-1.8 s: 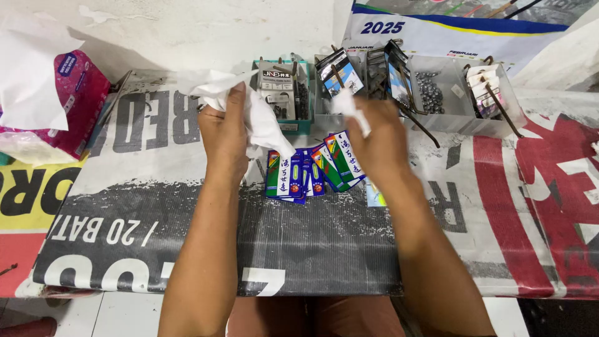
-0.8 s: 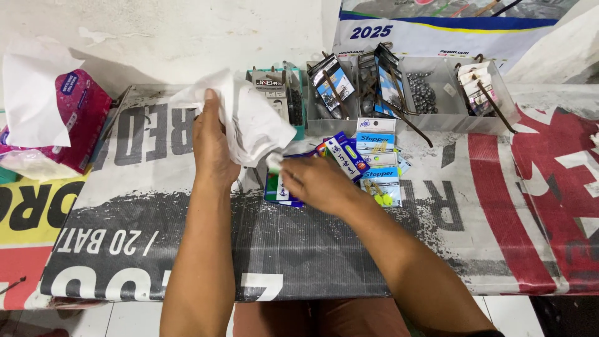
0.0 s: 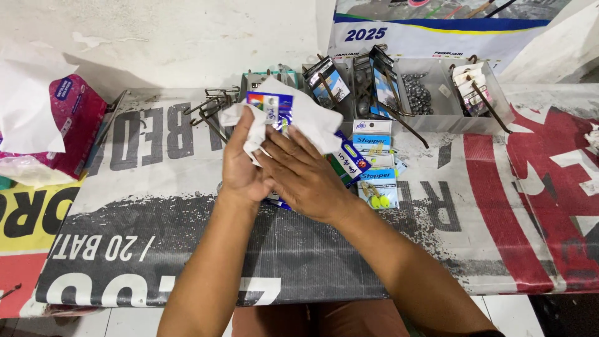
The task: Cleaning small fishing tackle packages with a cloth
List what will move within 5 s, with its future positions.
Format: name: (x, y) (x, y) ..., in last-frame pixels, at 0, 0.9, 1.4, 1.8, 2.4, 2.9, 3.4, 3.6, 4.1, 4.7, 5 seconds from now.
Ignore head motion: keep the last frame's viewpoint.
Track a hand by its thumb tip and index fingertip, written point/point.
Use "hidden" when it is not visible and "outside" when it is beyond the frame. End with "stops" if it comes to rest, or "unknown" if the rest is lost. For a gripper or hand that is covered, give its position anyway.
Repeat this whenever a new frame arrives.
large white tissue: (301, 112) (265, 119) (283, 142) (299, 103) (271, 137) (282, 147) (246, 133) (237, 128) (245, 124) (251, 132) (317, 123)
small crumpled white tissue: (256, 139) (291, 119) (306, 95) (265, 139) (323, 107) (344, 127) (358, 144) (315, 123) (268, 176) (338, 93) (265, 138)
blue-green fishhook packet: (271, 110) (300, 107) (302, 131) (269, 109) (302, 127) (313, 125) (325, 154) stops
blue-green fishhook packet: (269, 184) (269, 184) (269, 184) (269, 184) (269, 184) (269, 184) (269, 184) (269, 184) (269, 184) (328, 111) (286, 114)
left hand: (241, 103)/(278, 127) (302, 152)/(309, 147) (323, 141)/(317, 132) (254, 118)/(276, 113) (326, 130)/(298, 126) (326, 142)/(314, 137) (243, 88)/(234, 110) (220, 89)/(217, 97) (233, 94)/(228, 100) (244, 99)/(274, 108) (246, 106)/(294, 112)
right hand: (261, 180)/(253, 154) (296, 174)/(279, 121) (310, 134)/(310, 94) (275, 169)/(263, 137) (331, 122)/(320, 104) (337, 112)/(338, 101) (354, 125)/(358, 120) (323, 139)/(322, 130) (272, 203)/(268, 174) (348, 117)/(340, 113) (272, 171)/(266, 147)

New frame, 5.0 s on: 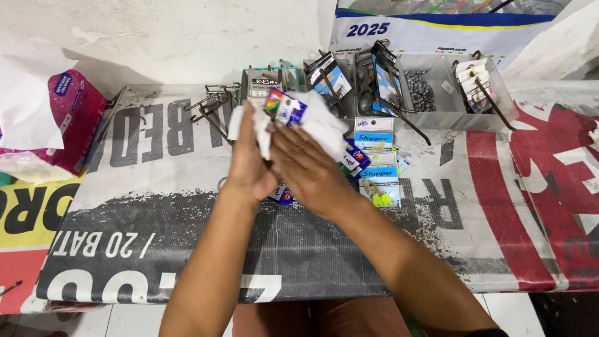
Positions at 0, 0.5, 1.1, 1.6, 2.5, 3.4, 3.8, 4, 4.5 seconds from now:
large white tissue: (316, 120) (260, 93) (281, 108) (315, 112) (279, 142) (268, 125) (260, 123) (252, 124) (262, 126)
small crumpled white tissue: (264, 136) (281, 117) (294, 99) (272, 125) (317, 94) (340, 137) (327, 123) (329, 119) (315, 150)
blue-green fishhook packet: (285, 110) (297, 105) (307, 116) (283, 120) (302, 127) (300, 112) (295, 107) (279, 99) (305, 105)
left hand: (245, 103)/(293, 109) (258, 104)/(302, 104) (276, 114)/(311, 112) (251, 105)/(298, 120) (320, 141)/(307, 131) (303, 128)/(295, 129) (304, 121)/(293, 126) (297, 113)/(286, 122) (304, 122)/(299, 138)
right hand: (272, 168)/(266, 144) (282, 148)/(279, 113) (287, 150)/(279, 112) (282, 165)/(264, 157) (329, 123)/(315, 112) (341, 129)/(323, 111) (322, 142)/(314, 114) (336, 120)/(333, 100) (313, 138)/(314, 126)

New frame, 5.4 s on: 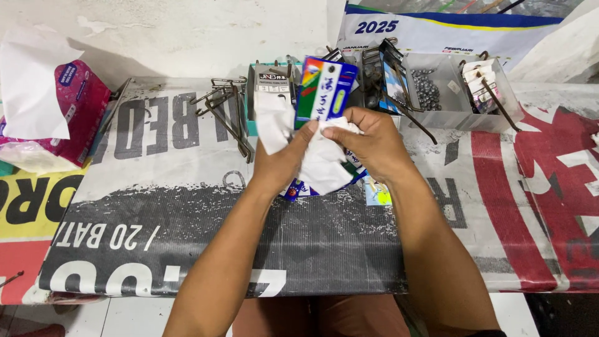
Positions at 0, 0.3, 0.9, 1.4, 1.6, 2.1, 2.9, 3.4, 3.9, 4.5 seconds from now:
large white tissue: (279, 126) (282, 128) (237, 116) (236, 116) (239, 116) (239, 111) (275, 124) (299, 94) (311, 103) (290, 109)
small crumpled white tissue: (332, 145) (336, 142) (393, 108) (282, 166) (286, 161) (283, 155) (306, 102) (272, 121) (281, 114) (311, 93)
blue-green fishhook packet: (326, 94) (317, 91) (353, 150) stops
blue-green fishhook packet: hidden hidden (279, 180) (279, 180) (279, 180) (295, 170) (296, 140) (297, 114) (294, 129) (302, 137)
left hand: (319, 125)/(312, 123) (322, 132)/(311, 131) (165, 90)/(182, 89) (206, 93)/(217, 87) (217, 94)/(217, 96) (214, 91)/(210, 96) (271, 102)/(302, 100) (271, 102)/(313, 107) (255, 107)/(294, 112) (281, 108)/(313, 104)
right hand: (320, 129)/(330, 129) (334, 119)/(333, 121) (399, 92)/(406, 84) (277, 198)/(277, 171) (280, 202)/(278, 171) (293, 172)/(282, 167) (309, 144)/(302, 131) (277, 164)/(269, 129) (278, 174)/(270, 137) (286, 154)/(295, 117)

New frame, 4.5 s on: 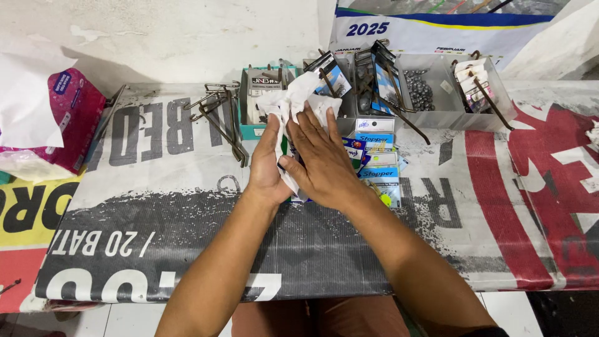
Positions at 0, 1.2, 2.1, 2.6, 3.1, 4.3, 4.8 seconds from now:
large white tissue: (281, 112) (263, 103) (292, 120) (306, 140) (297, 146) (282, 132) (241, 116)
small crumpled white tissue: (301, 96) (289, 112) (350, 88) (370, 111) (351, 117) (382, 116) (294, 152)
blue-green fishhook packet: (286, 142) (292, 101) (324, 118) (333, 118) (324, 106) (338, 150) (338, 150)
left hand: (272, 112)/(304, 107) (274, 116)/(293, 107) (310, 124)/(306, 122) (319, 134)/(314, 139) (290, 120)/(294, 139) (278, 108)/(276, 114) (223, 99)/(227, 99)
right hand: (277, 158)/(286, 121) (290, 139)/(286, 136) (373, 86)/(357, 95) (348, 97)/(354, 118) (331, 112)/(331, 114) (363, 105)/(386, 109) (284, 212)/(288, 170)

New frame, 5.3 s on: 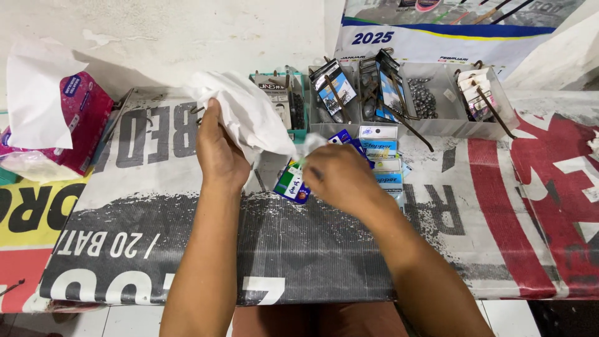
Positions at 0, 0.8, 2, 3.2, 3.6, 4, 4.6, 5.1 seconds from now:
large white tissue: (245, 114) (290, 108) (307, 119) (277, 104) (271, 103) (311, 159) (305, 164) (238, 118)
small crumpled white tissue: (314, 145) (268, 131) (301, 99) (282, 150) (309, 106) (336, 106) (347, 133) (383, 141)
blue-green fishhook packet: (298, 176) (267, 122) hidden (262, 114) (285, 107) (316, 121) (321, 118) (350, 147)
left hand: (212, 101)/(225, 94) (255, 115)/(287, 109) (284, 118)/(305, 125) (251, 110)/(276, 110) (297, 129)/(300, 118) (322, 136)/(321, 136) (325, 139)/(317, 138) (229, 96)/(238, 105)
right hand: (304, 175)/(310, 179) (263, 197)/(257, 165) (283, 164)/(287, 124) (280, 169)/(276, 164) (305, 143)/(299, 126) (332, 124)/(331, 110) (329, 128)/(329, 124) (362, 142)/(385, 139)

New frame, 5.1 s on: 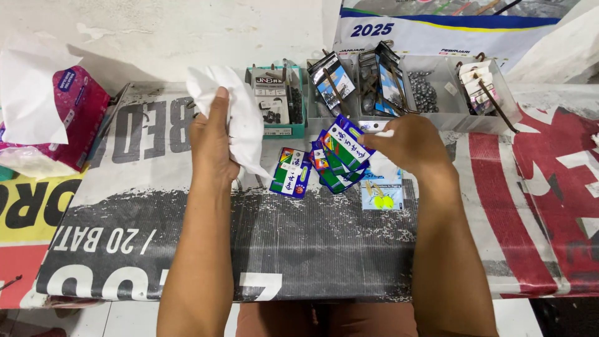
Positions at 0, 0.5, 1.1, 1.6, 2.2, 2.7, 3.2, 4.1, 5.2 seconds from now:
large white tissue: (234, 114) (224, 113) (238, 114) (264, 113) (267, 103) (314, 116) (295, 107) (270, 108) (271, 102)
small crumpled white tissue: (382, 137) (295, 138) (295, 148) (312, 97) (316, 98) (289, 116) (267, 129) (324, 96) (312, 95)
blue-green fishhook packet: (347, 143) (358, 148) (358, 148) (358, 148) (358, 148) (358, 148) (358, 148) (358, 148) hidden
blue-green fishhook packet: (291, 172) (291, 172) hidden hidden (281, 133) (302, 133) (274, 124) (294, 124) (287, 130)
left hand: (224, 91)/(233, 101) (203, 89)/(217, 92) (194, 85)/(225, 83) (244, 97)/(286, 93) (259, 104)/(294, 98) (268, 107)/(301, 107) (237, 101)/(277, 100) (264, 110)/(296, 104) (263, 105)/(299, 103)
right hand: (361, 138)/(384, 135) (273, 198)/(279, 159) (289, 179)/(287, 173) (305, 142)/(297, 130) (280, 151)/(290, 114) (274, 167)/(272, 133) (272, 179)/(260, 167) (314, 130)/(309, 116) (311, 143)/(299, 116)

